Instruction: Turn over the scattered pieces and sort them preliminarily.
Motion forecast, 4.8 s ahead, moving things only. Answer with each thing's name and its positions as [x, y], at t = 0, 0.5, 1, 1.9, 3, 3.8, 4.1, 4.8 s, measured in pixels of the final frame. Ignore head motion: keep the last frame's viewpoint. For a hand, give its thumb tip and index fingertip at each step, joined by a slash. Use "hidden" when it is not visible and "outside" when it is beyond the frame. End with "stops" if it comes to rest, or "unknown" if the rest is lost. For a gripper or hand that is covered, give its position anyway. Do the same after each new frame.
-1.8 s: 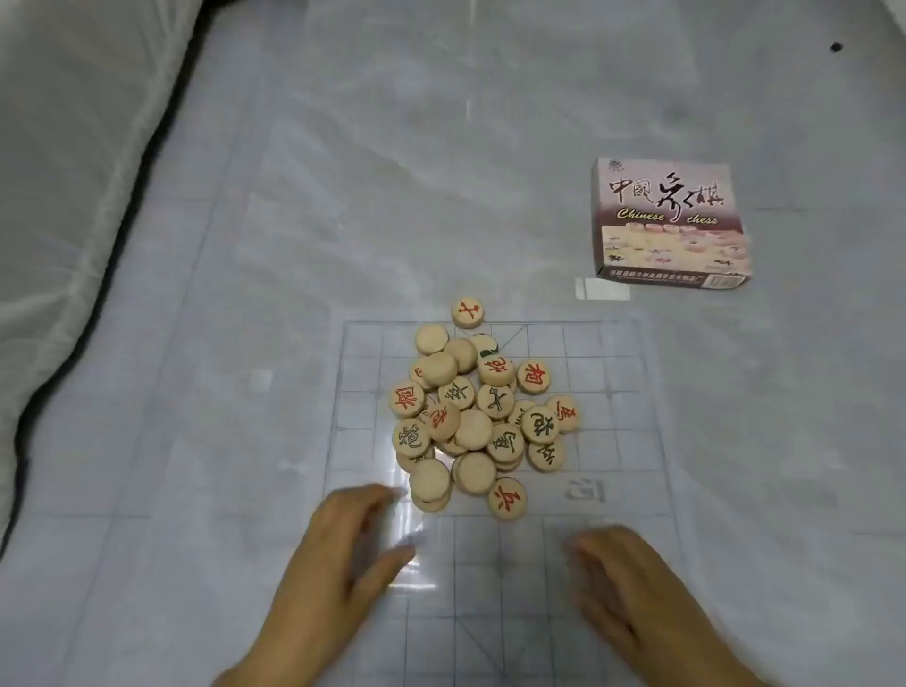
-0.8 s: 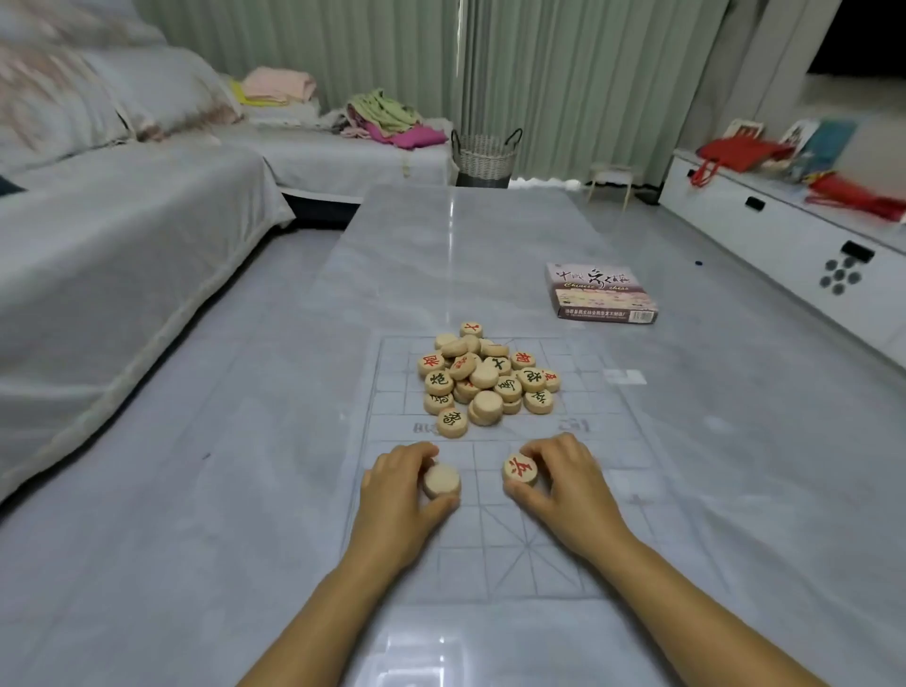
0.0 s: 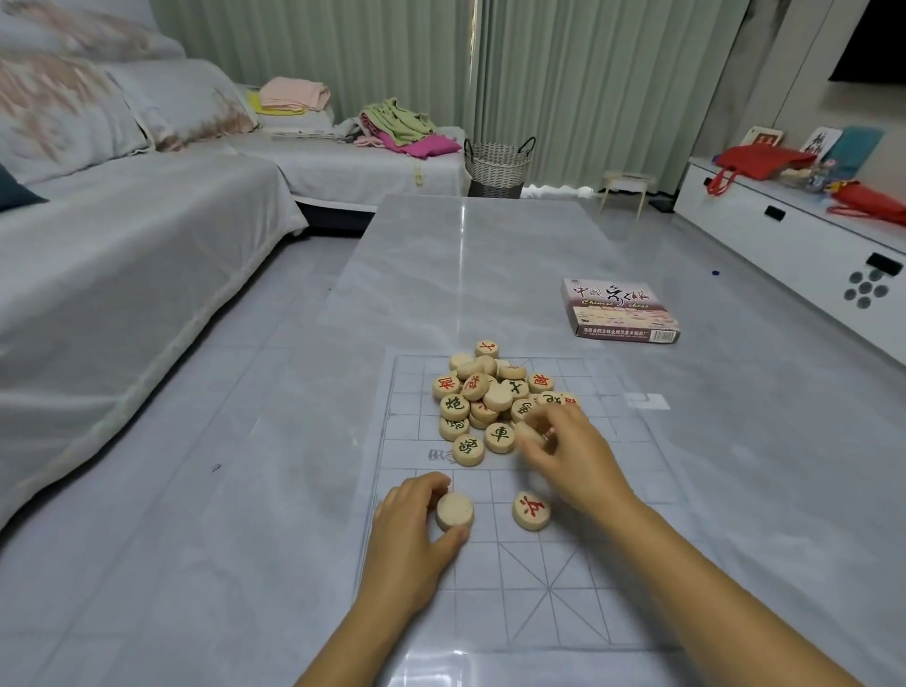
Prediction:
red soldier (兵) chess piece: [529, 435] [540, 485] stops
red general (帥) chess piece: [497, 397] [497, 397] [526, 403] [588, 487] stops
black cannon (炮) chess piece: [453, 405] [453, 405] [453, 405] [453, 405] [453, 405] [448, 485] stops
black horse (馬) chess piece: [522, 409] [522, 409] [522, 409] [522, 409] [611, 467] [603, 472] hidden hidden
black cannon (炮) chess piece: [549, 401] [549, 401] [549, 401] [549, 401] [549, 401] [549, 401] [557, 402] [579, 455]
left hand: [469, 513]/[453, 469] [476, 521]/[453, 468] [457, 488]/[459, 509] [445, 495]/[451, 499] [461, 446]/[460, 431] [443, 472]/[445, 449] [442, 475]/[447, 459] [437, 478]/[447, 470]
right hand: [518, 432]/[520, 417] [534, 428]/[532, 412] [513, 403]/[520, 375] [599, 470]/[579, 454] [593, 451]/[590, 449] [602, 451]/[596, 445] [556, 409]/[558, 383] [561, 430]/[571, 415]

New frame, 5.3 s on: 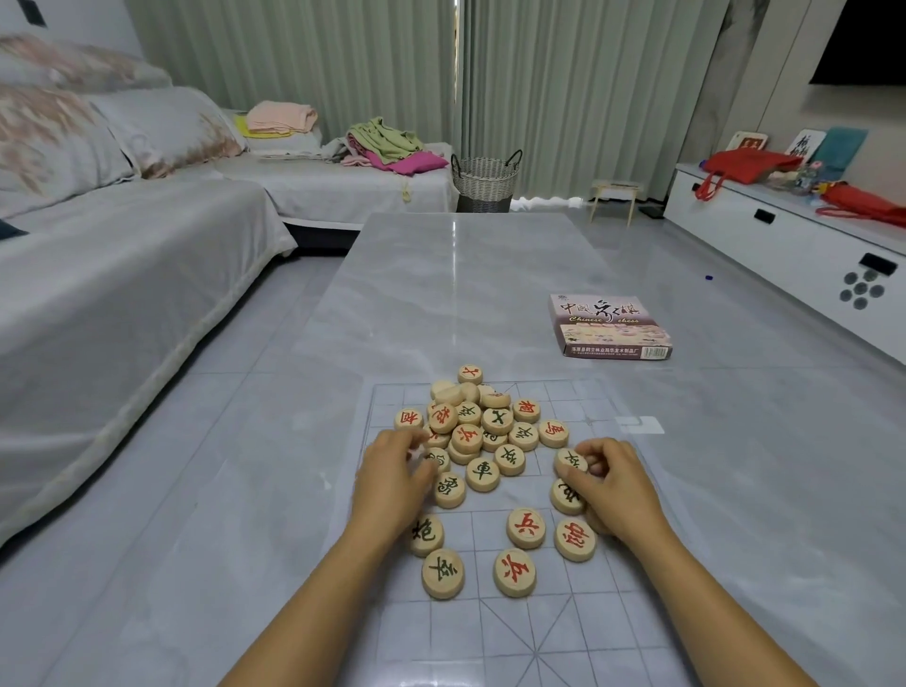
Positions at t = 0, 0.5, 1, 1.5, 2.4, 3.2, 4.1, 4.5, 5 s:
red cannon (炮) chess piece: [442, 416] [420, 440] [393, 499] stops
red soldier (兵) chess piece: [466, 436] [466, 436] [466, 436] [470, 515] stops
black advisor (士) chess piece: [497, 419] [497, 419] [497, 419] [497, 419] [594, 455] [591, 462] stops
black soldier (卒) chess piece: [469, 412] [469, 412] [469, 412] [469, 412] [469, 412] [398, 436] [385, 472] stops
red advisor (士) chess piece: hidden hidden [465, 392] [465, 392] [465, 392] [465, 392] [469, 392] [499, 490] [504, 507]
left hand: [433, 452]/[429, 429] [436, 444]/[429, 425] [381, 491]/[385, 473] [380, 490]/[386, 480] [385, 490]/[391, 485] [412, 436]/[402, 415] [368, 457]/[374, 446] stops
right hand: [558, 461]/[574, 449] [569, 452]/[573, 446] [475, 438]/[485, 413] [450, 527]/[457, 490] [582, 455]/[592, 438] [598, 453]/[589, 444] [466, 387]/[469, 377] [491, 493]/[496, 470] [494, 491]/[497, 471]

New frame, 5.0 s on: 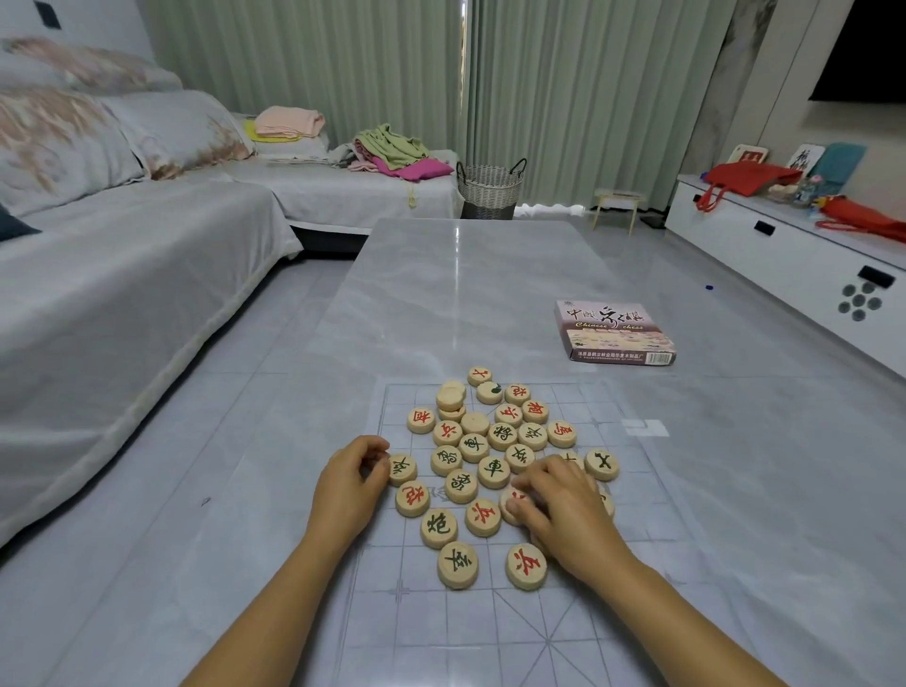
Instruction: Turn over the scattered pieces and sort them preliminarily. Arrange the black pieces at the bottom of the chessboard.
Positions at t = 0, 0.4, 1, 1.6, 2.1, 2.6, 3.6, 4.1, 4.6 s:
red chariot (車) chess piece: [450, 398] [452, 390] [412, 515] [396, 544] [406, 544] [415, 552] stops
black horse (馬) chess piece: [474, 424] [474, 424] [474, 424] [474, 421] [500, 522] [490, 545] [500, 543] stops
red chariot (車) chess piece: hidden hidden [452, 390] [452, 390] [452, 390] [452, 390] [457, 394] [388, 479] [395, 525]
left hand: [385, 456]/[389, 445] [456, 388]/[447, 365] [423, 535]/[420, 502] [426, 548]/[403, 504] [446, 579]/[424, 514] [453, 587]/[460, 539] [466, 388]/[449, 377] [406, 493]/[383, 470] [388, 522]/[381, 494]
right hand: [506, 487]/[508, 469] [598, 462]/[593, 460] [589, 466]/[588, 465] [466, 410]/[482, 403] [489, 524]/[498, 510] [482, 552]/[474, 521] [601, 447]/[604, 456] [596, 451]/[601, 459] [537, 402]/[540, 392]

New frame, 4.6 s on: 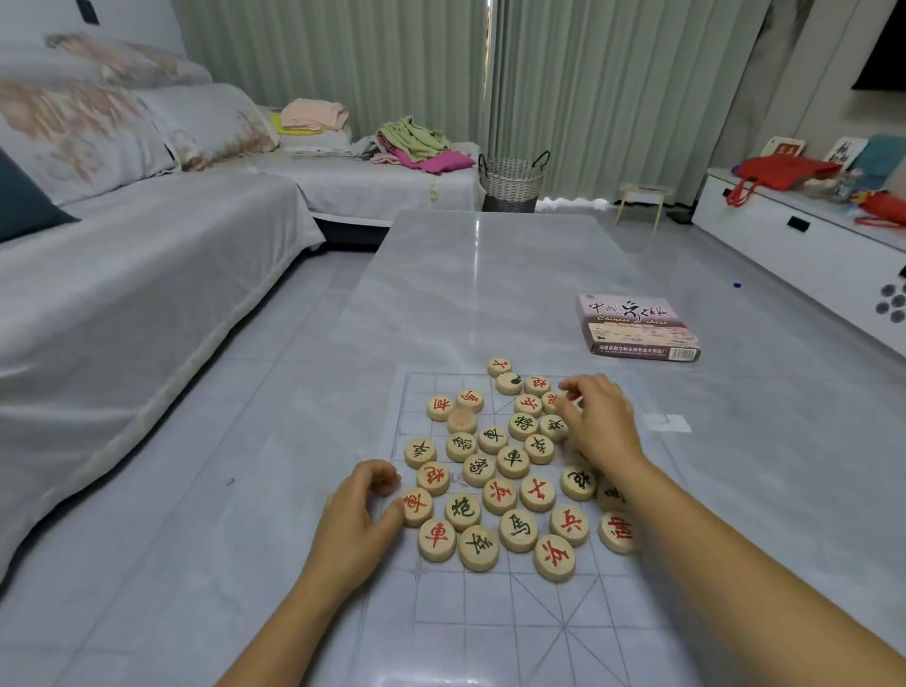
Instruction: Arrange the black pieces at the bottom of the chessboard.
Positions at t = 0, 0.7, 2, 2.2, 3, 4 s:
black horse (馬) chess piece: [518, 530] [518, 530] [518, 530] [518, 530] [518, 530] [629, 601]
black advisor piece with ink blot: [510, 382] [545, 383] [608, 560] [609, 550] [582, 617] [582, 617]
left hand: [409, 503]/[402, 476] [395, 495]/[399, 481] [405, 502]/[410, 492] [404, 501]/[410, 490] [406, 501]/[409, 491] [477, 571]/[489, 543]
right hand: [557, 393]/[560, 383] [529, 386]/[535, 371] [595, 567]/[596, 532] [598, 553]/[601, 524] [527, 580]/[551, 530] [627, 621]/[610, 553]

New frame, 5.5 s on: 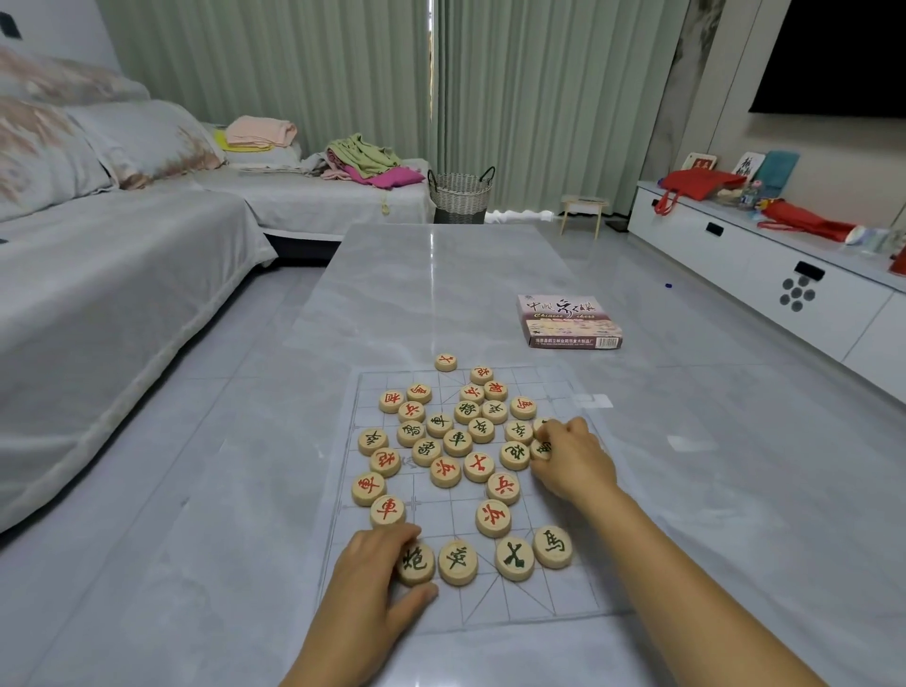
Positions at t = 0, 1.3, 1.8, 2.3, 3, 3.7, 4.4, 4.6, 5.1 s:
black horse (馬) chess piece: [542, 449] [581, 533] stops
black cannon (炮) chess piece: [514, 455] [514, 451] [534, 510] stops
black soldier (卒) chess piece: [518, 432] [518, 432] [518, 432] [518, 432] [518, 432] [575, 496] hidden hidden hidden
black advisor (士) chess piece: [545, 426] [545, 426] [545, 426] [544, 426] [441, 526] stops
left hand: [446, 586]/[431, 513] [418, 500]/[420, 491] [418, 506]/[421, 508] [408, 495]/[416, 505] [415, 500]/[422, 509] [417, 506]/[421, 511] [412, 499]/[416, 510] [381, 483]/[380, 479] [369, 496]/[367, 471]
right hand: [537, 450]/[542, 427] [521, 454]/[501, 425] [517, 513]/[532, 494] [536, 432]/[537, 404] [462, 447]/[464, 441] [559, 504]/[570, 480] [479, 430]/[482, 408] [486, 431]/[493, 414] [480, 435]/[494, 419]

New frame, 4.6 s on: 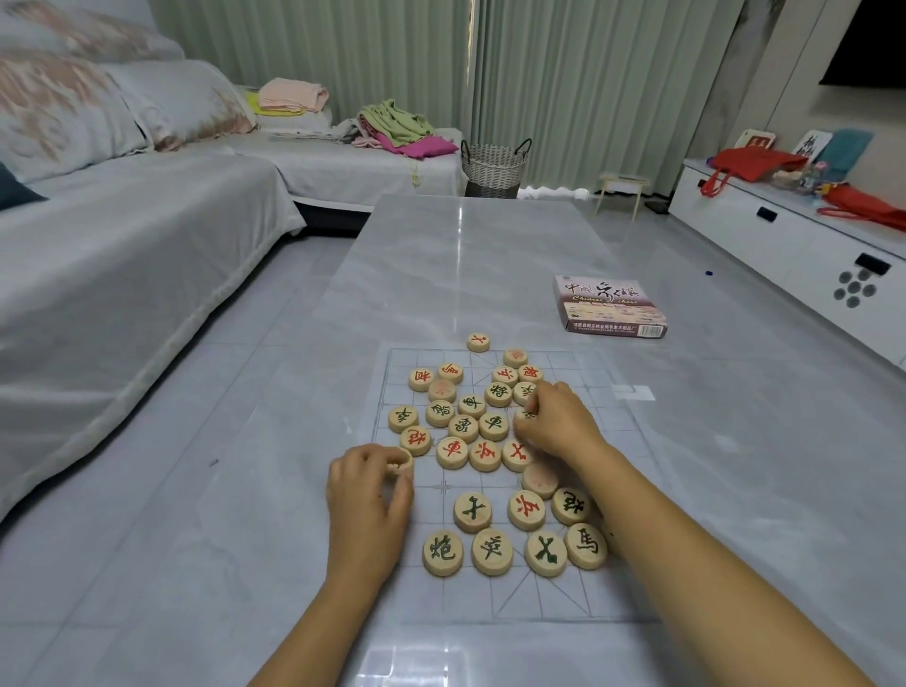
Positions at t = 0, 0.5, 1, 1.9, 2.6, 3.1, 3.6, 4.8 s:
red soldier (兵) chess piece: [525, 510] [525, 510] [525, 510] [525, 510] [525, 510] [525, 510] [525, 510] [587, 425]
red soldier (兵) chess piece: [539, 479] [539, 479] [539, 479] [539, 479] [539, 479] [542, 480] [547, 425] [545, 427]
black soldier (卒) chess piece: [525, 418] [527, 423] [428, 509] stops
black elephant (象) chess piece: [498, 394] [498, 394] [498, 394] [498, 394] [496, 424] [503, 483] stops
left hand: [412, 465]/[411, 460] [398, 478]/[397, 451] [400, 476]/[406, 456] [411, 480]/[417, 476] [409, 475]/[416, 470] [407, 481]/[416, 474] [406, 474]/[419, 471] [475, 376]/[469, 363]
right hand: [520, 417]/[528, 400] [513, 422]/[528, 405] [425, 484]/[440, 465] [456, 447]/[459, 442] [485, 429]/[486, 402] [541, 488]/[542, 460] [536, 427]/[548, 402] [567, 431]/[583, 419]

